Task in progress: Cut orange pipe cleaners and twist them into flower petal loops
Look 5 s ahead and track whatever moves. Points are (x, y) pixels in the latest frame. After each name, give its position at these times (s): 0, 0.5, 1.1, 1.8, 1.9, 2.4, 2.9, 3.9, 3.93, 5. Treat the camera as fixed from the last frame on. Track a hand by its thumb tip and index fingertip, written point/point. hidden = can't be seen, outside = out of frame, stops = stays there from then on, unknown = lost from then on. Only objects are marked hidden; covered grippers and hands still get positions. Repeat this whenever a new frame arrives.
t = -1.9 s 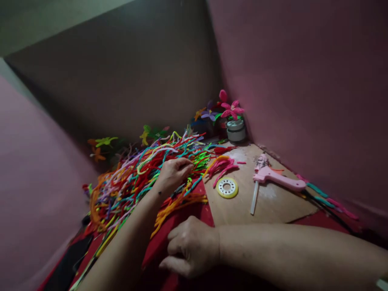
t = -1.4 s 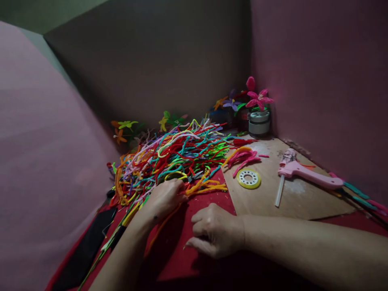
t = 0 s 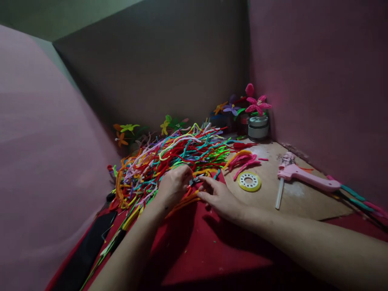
orange pipe cleaner: (190, 183) (203, 171) (207, 176) (209, 174) (210, 173) (213, 163) (211, 151) (202, 174) (203, 174) (204, 181)
left hand: (189, 175)/(190, 177) (198, 176)/(199, 180) (200, 183)/(202, 182) (197, 184)/(200, 181) (198, 185)/(201, 182) (183, 178)/(187, 178) (173, 168)/(174, 169) (194, 174)/(195, 173) (194, 174)/(195, 174) (206, 184)/(206, 180)
right hand: (198, 194)/(195, 183) (210, 165)/(207, 166) (223, 148)/(218, 149) (205, 181)/(206, 183) (206, 179)/(207, 183) (218, 160)/(221, 162) (226, 150)/(228, 150) (210, 167)/(208, 168) (211, 167)/(208, 168) (204, 176)/(201, 176)

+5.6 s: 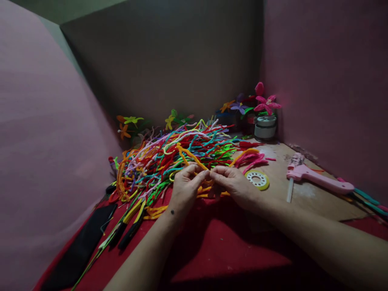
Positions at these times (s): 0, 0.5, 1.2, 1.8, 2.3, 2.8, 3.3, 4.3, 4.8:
orange pipe cleaner: (206, 171) (209, 178) (208, 177) (208, 178) (207, 174) (207, 176) (204, 174) (209, 172) (207, 172)
left hand: (209, 172)/(208, 178) (195, 163)/(197, 159) (209, 172)/(207, 179) (207, 169)/(206, 176) (210, 175)/(210, 180) (208, 172)/(209, 176) (202, 167)/(201, 171) (211, 175)/(209, 183) (210, 173)/(207, 178)
right hand: (211, 174)/(209, 181) (211, 180)/(210, 185) (213, 173)/(212, 178) (210, 181)/(209, 189) (207, 185)/(208, 191) (211, 182)/(210, 184) (208, 184)/(209, 187) (209, 182)/(207, 191) (209, 178)/(210, 192)

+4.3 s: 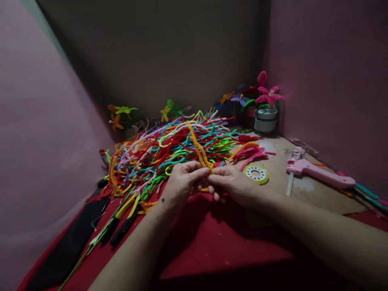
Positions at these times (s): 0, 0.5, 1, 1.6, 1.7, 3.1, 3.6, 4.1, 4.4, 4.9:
left hand: (210, 169)/(207, 177) (209, 167)/(206, 172) (209, 168)/(207, 174) (211, 170)/(208, 175) (211, 171)/(207, 175) (210, 167)/(204, 171) (210, 169)/(206, 171) (209, 168)/(204, 171) (209, 168)/(207, 173) (206, 171)/(210, 169)
right hand: (208, 177)/(206, 186) (208, 172)/(209, 187) (209, 177)/(210, 190) (210, 177)/(210, 184) (210, 177)/(210, 185) (209, 175)/(210, 181) (210, 178)/(211, 181) (209, 178)/(209, 182) (210, 174)/(212, 179) (213, 175)/(215, 178)

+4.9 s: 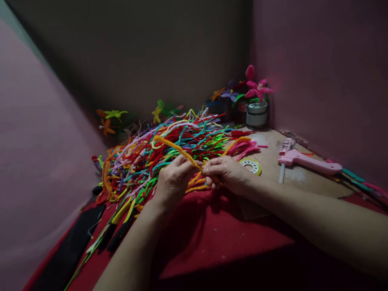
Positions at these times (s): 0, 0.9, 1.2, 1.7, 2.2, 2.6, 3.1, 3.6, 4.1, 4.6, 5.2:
orange pipe cleaner: (198, 167) (197, 172) (196, 178) (200, 168) (201, 169) (198, 171) (195, 176) (195, 177) (200, 181) (202, 188) (203, 181)
left hand: (197, 169)/(202, 166) (194, 169)/(192, 173) (195, 175)/(198, 174) (201, 171)/(198, 178) (198, 172)/(201, 176) (197, 173)/(196, 181) (193, 171)/(191, 179) (192, 170)/(189, 177) (198, 174)/(196, 181) (201, 172)/(199, 174) (199, 170)/(199, 175)
right hand: (204, 173)/(207, 175) (204, 173)/(203, 178) (200, 175)/(202, 180) (204, 175)/(206, 182) (205, 173)/(205, 178) (205, 171)/(202, 172) (201, 171)/(209, 180) (201, 175)/(209, 185) (203, 187)/(209, 192) (202, 182)/(203, 189) (202, 183)/(206, 189)

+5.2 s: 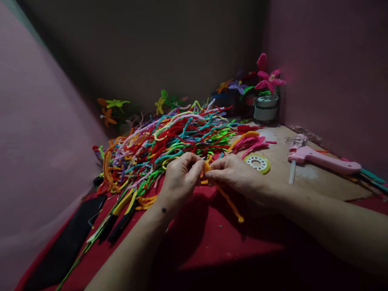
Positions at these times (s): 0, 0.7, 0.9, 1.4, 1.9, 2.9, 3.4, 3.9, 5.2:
orange pipe cleaner: (209, 175) (207, 175) (206, 176) (210, 179) (218, 169) (220, 164) (222, 163) (220, 165) (210, 162)
left hand: (205, 163)/(204, 168) (201, 167)/(202, 172) (200, 167)/(200, 174) (203, 167)/(203, 171) (203, 164)/(207, 155) (225, 194)/(243, 184) (229, 198)/(247, 185) (227, 195)/(241, 189) (211, 174)/(208, 184)
right hand: (207, 177)/(211, 184) (204, 179)/(212, 189) (205, 181)/(212, 191) (204, 182)/(210, 188) (211, 160)/(209, 163) (214, 161)/(216, 160) (215, 158)/(217, 158) (214, 161)/(219, 160) (216, 173)/(220, 173)

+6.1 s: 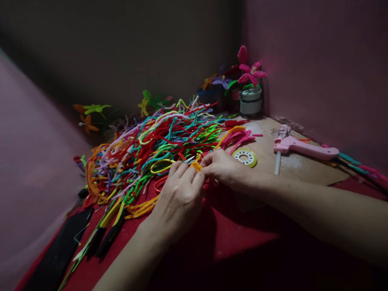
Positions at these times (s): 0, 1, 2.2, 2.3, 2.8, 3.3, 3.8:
orange pipe cleaner: (197, 166) (198, 163) (196, 155) (195, 155) (196, 160) stops
left hand: (201, 181)/(202, 189) (197, 173)/(194, 177) (191, 168)/(187, 162) (195, 169)/(193, 166) (205, 178)/(203, 186) unknown
right hand: (203, 176)/(205, 177) (199, 171)/(205, 172) (201, 160)/(203, 160) (201, 160)/(203, 160) (200, 163)/(204, 164) (203, 158)/(206, 156) (200, 160)/(204, 162)

